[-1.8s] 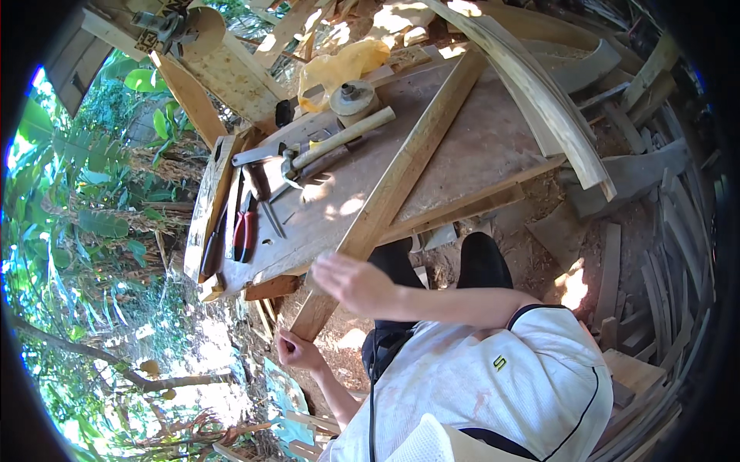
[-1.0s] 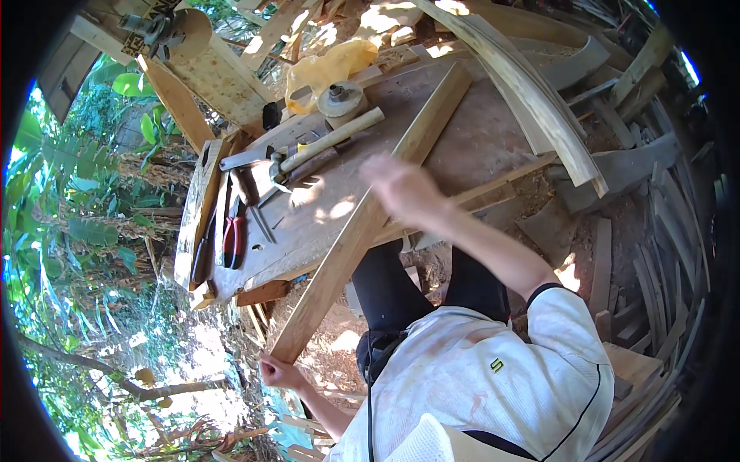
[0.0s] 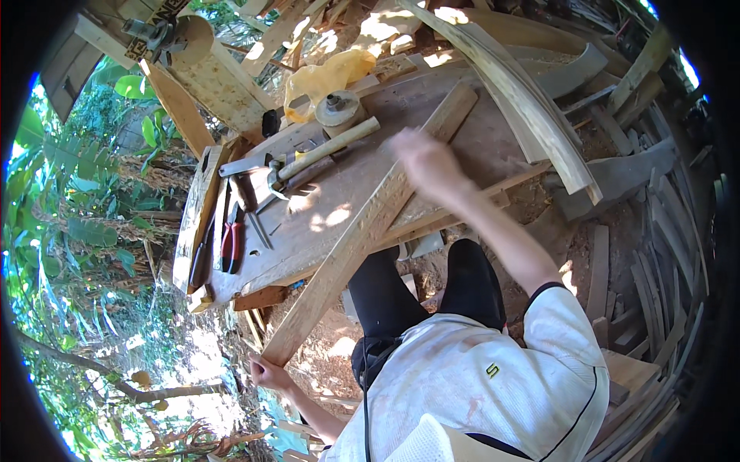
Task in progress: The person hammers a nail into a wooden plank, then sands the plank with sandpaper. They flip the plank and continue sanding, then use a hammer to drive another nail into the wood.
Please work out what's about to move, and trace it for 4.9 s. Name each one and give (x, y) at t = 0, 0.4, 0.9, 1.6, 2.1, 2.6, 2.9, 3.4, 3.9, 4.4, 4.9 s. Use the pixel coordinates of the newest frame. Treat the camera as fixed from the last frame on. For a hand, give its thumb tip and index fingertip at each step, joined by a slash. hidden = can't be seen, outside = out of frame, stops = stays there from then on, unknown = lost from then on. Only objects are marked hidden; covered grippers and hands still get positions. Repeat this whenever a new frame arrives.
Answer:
long wooden plank: (372, 219) (384, 215) (384, 206) (385, 196) (374, 204) (375, 198) (376, 196) (379, 199) (359, 236) (364, 234) (364, 190)
round sandpaper disc: (395, 144) (396, 172) (313, 294) (438, 131) (353, 250) (340, 294) (386, 186) (407, 165) (371, 207) (411, 160) (354, 263)
left hand: (248, 352)/(267, 358) (263, 337)/(283, 355) (268, 330)/(287, 350) (311, 340)/(288, 313) (318, 337)/(318, 344) (306, 308)/(316, 316) (306, 312)/(316, 322) (335, 345)/(315, 345) (311, 382)/(300, 377) (308, 386)/(295, 377) (326, 336)/(310, 336)
right hand: (410, 160)/(400, 151) (410, 191)/(398, 179) (331, 304)/(314, 293) (443, 141)/(439, 133) (364, 250)/(346, 244) (345, 315)/(331, 307) (378, 222)/(368, 213) (390, 199)/(378, 190) (377, 207)/(370, 207) (410, 171)/(402, 163) (363, 273)/(348, 262)

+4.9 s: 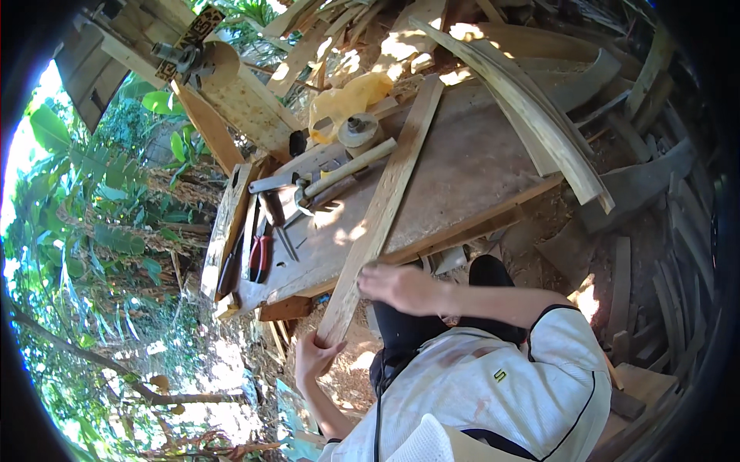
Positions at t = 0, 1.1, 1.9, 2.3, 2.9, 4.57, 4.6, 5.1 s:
long wooden plank: (383, 208) (394, 220) (378, 240) (383, 241) (368, 231) (382, 213) stops
round sandpaper disc: (371, 275) (388, 231) (424, 142) (453, 112) (504, 111) stops
claw hammer with wooden handle: (341, 173) (341, 173) (341, 173) (341, 173) (341, 173) (317, 143) (327, 148) (409, 273)
left hand: (345, 346)/(330, 346) (348, 364)/(331, 360) (322, 377)/(304, 358) (327, 363)/(310, 342) (327, 317)/(296, 296) (314, 176)/(307, 178) (321, 177)/(315, 178) (399, 283)/(385, 274)
right hand: (381, 286)/(366, 276) (396, 225)/(382, 220) (431, 141)/(425, 137) (452, 114)/(450, 114) (466, 154)/(467, 130) (468, 155)/(470, 143) (471, 155)/(473, 142) (447, 283)/(444, 258)

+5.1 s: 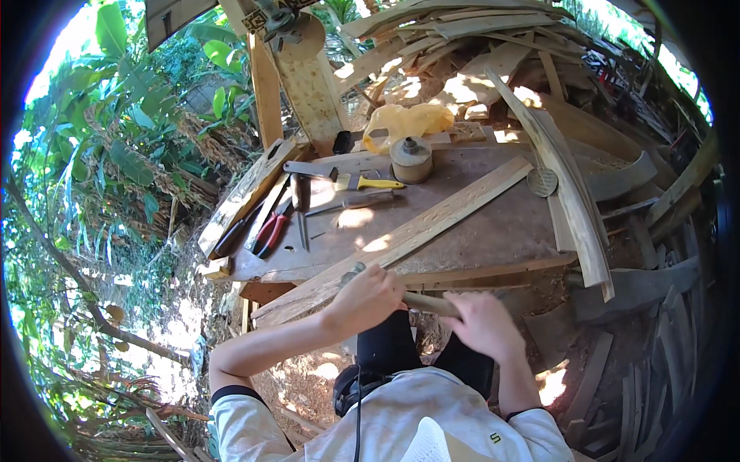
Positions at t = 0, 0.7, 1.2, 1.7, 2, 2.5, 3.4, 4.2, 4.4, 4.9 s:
claw hammer with wooden handle: (410, 299) (504, 316) (483, 323) (478, 328) (473, 331) (463, 336) (455, 334) (405, 265) (408, 263) (414, 265)
small metal nail: (317, 236) (314, 230) (326, 243) (339, 258) (349, 268) (376, 243) (379, 235) stops
left hand: (400, 305)/(389, 293) (320, 233)/(313, 228) (323, 234)/(323, 233) (344, 286)/(345, 273) (347, 266)/(351, 265) (377, 244)/(375, 240) (378, 238)/(377, 229) (382, 241)/(364, 212) stops
right hand: (445, 320)/(449, 296) (478, 336)/(475, 335) (461, 343)/(457, 344) (456, 349)/(450, 349) (460, 350)/(447, 352) (448, 355)/(440, 356) (444, 353)/(434, 355) (409, 281)/(404, 299) stops

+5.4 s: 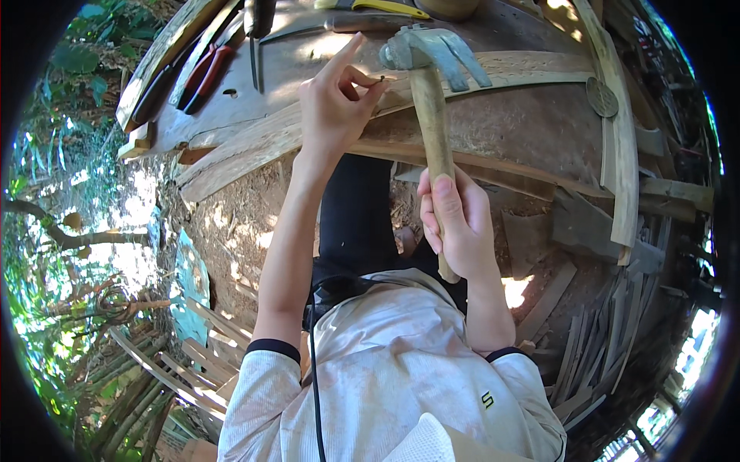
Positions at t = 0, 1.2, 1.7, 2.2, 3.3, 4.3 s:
claw hammer with wooden handle: (435, 136) (460, 71) (473, 77) (465, 81) (437, 81) (437, 82)
small metal nail: (383, 79) (366, 85) (352, 72) (351, 77) (347, 71) (359, 75)
left hand: (381, 87)/(358, 37) (361, 87)/(357, 82) (351, 73)/(342, 69) (349, 79)/(344, 73) (348, 73)/(343, 70) (356, 78)/(352, 72)
right hand: (436, 170)/(418, 192) (447, 83)/(433, 86) (465, 77)/(449, 88) (463, 77)/(442, 94) (428, 80)/(425, 102) (428, 83)/(429, 107)

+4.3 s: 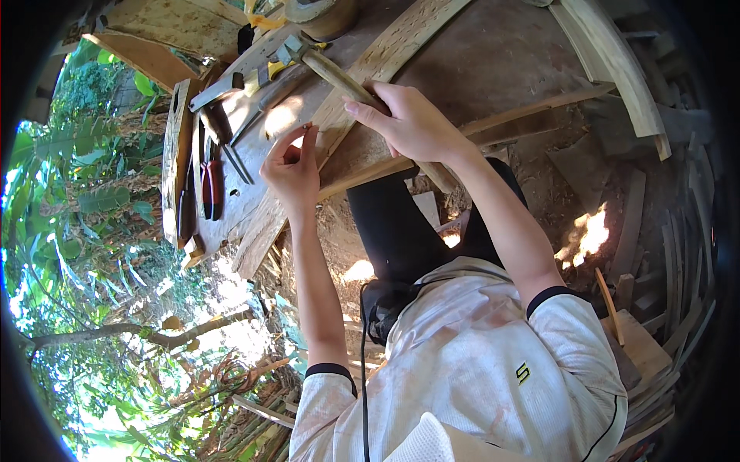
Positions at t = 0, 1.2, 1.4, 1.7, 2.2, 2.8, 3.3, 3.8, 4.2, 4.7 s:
claw hammer with wooden handle: (361, 98) (360, 149) (359, 157) (361, 156) (388, 151) (356, 158) (359, 154) (419, 126) (347, 264) (433, 171)
small metal nail: (312, 126) (320, 121) (318, 125) (321, 123) (317, 124) (321, 125) (326, 120) hidden hidden hidden
left hand: (311, 131)/(306, 127) (320, 128)/(316, 123) (318, 130)/(313, 127) (321, 128)/(315, 126) (321, 126)/(313, 126) (323, 127)/(315, 125) (323, 127)/(318, 123) (440, 217)/(426, 206) (501, 268)/(501, 260) (445, 265)/(433, 258)
right hand: (349, 108)/(374, 120) (365, 159)/(373, 182) (365, 168)/(375, 188) (369, 168)/(373, 190) (400, 162)/(395, 185) (362, 165)/(367, 186) (362, 163)/(370, 184) (422, 132)/(413, 145) (372, 285)/(386, 286) (462, 207)/(439, 222)

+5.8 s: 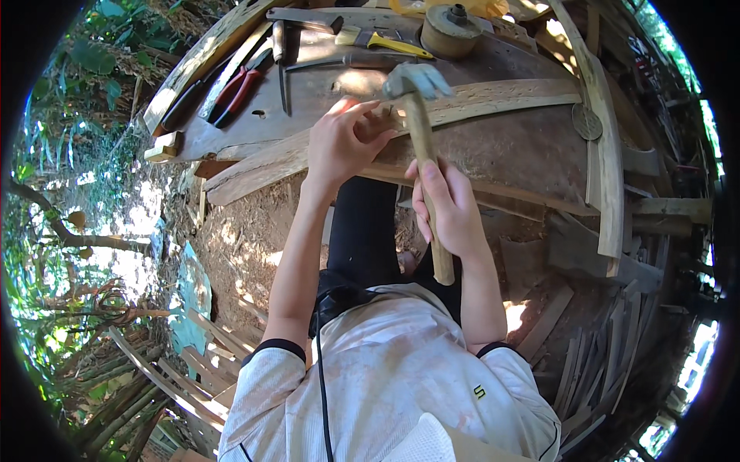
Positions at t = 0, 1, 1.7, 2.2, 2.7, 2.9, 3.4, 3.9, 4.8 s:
claw hammer with wooden handle: (423, 150) (445, 114) (446, 113) (445, 112) (451, 114) (455, 132) (432, 151) (449, 155) (424, 154)
small metal nail: (393, 115) (379, 106) (379, 106) (380, 106) (384, 105) (387, 104) (391, 108) hidden hidden
left hand: (389, 134)/(377, 107) (372, 107)/(372, 101) (377, 108)/(373, 105) (378, 109)/(373, 105) (382, 108)/(379, 104) (384, 109)/(383, 105) (385, 110)/(384, 106) (233, 202)/(234, 169) (392, 126)/(369, 105)
right hand: (424, 161)/(410, 178) (442, 120)/(442, 133) (442, 119)/(440, 132) (441, 121)/(436, 120) (451, 124)/(439, 129) (460, 148)/(437, 157) (440, 155)/(424, 175) (453, 155)/(434, 178) (434, 157)/(416, 180)

